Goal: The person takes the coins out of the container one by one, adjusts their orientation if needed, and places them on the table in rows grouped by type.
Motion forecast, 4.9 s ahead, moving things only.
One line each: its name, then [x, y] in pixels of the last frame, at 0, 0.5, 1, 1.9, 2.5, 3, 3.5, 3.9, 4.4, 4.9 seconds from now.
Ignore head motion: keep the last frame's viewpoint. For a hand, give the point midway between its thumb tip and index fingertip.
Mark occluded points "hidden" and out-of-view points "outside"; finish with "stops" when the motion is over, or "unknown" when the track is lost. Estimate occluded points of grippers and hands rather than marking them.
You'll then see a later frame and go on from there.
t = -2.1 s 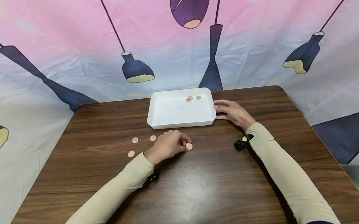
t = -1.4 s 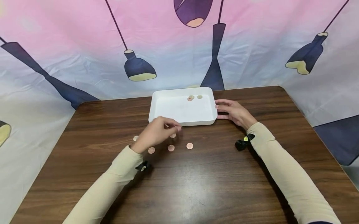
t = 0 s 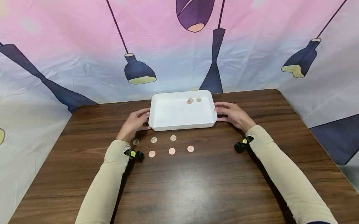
silver coin: [199, 100] [199, 100] [194, 104] [186, 111] [184, 115] [183, 112] [183, 112] [183, 114] [185, 115] [186, 114]
right hand: [210, 106] [202, 95] [193, 100] [183, 113] [179, 112] [176, 110] [178, 112] [180, 114] stops

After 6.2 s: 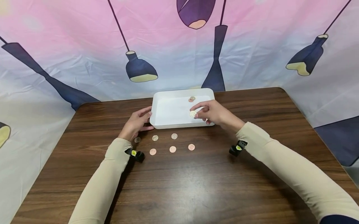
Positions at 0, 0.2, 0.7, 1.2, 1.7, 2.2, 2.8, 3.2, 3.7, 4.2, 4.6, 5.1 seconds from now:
silver coin: [193, 114] [192, 126] [189, 134] stops
copper coin: [191, 100] [191, 100] [191, 100] [191, 100] [191, 100] [191, 100] [191, 100] [190, 99] [185, 108] [186, 108] [185, 107] [190, 107]
right hand: [189, 114] [188, 126] [185, 134] [186, 133] [184, 136] [186, 127] [190, 101] [187, 101] [185, 109] [181, 106] [181, 108] [185, 107]

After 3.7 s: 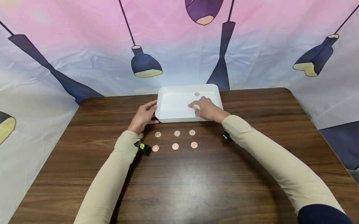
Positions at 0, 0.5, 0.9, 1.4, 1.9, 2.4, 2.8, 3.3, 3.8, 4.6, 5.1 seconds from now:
copper coin: [190, 106] [190, 106] [190, 105] [194, 105] [199, 101] [209, 109] [214, 125] [214, 138] [212, 144] stops
right hand: [188, 107] [185, 104] [185, 105] [189, 104] [194, 101] [205, 109] [210, 125] [210, 138] [211, 143] stops

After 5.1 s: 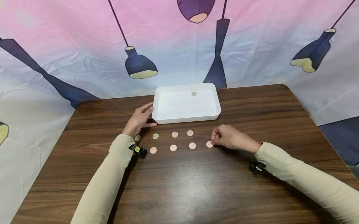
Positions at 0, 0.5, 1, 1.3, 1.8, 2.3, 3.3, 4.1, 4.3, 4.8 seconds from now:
silver coin: [194, 94] [194, 94] [194, 94] [194, 94] [192, 96] [187, 105] stops
right hand: [209, 142] [205, 124] [196, 99] [193, 97] [189, 98] [185, 107] [183, 105] [184, 103] [183, 103] [185, 106]

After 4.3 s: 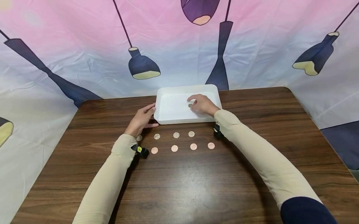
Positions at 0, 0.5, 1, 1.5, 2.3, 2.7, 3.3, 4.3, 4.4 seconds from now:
silver coin: [190, 106] [191, 108] [191, 108] [191, 106] [195, 104] [201, 107] [213, 117] [210, 132] [210, 132]
right hand: [185, 104] [187, 107] [187, 108] [186, 106] [191, 104] [199, 107] [210, 117] [208, 132] [208, 133]

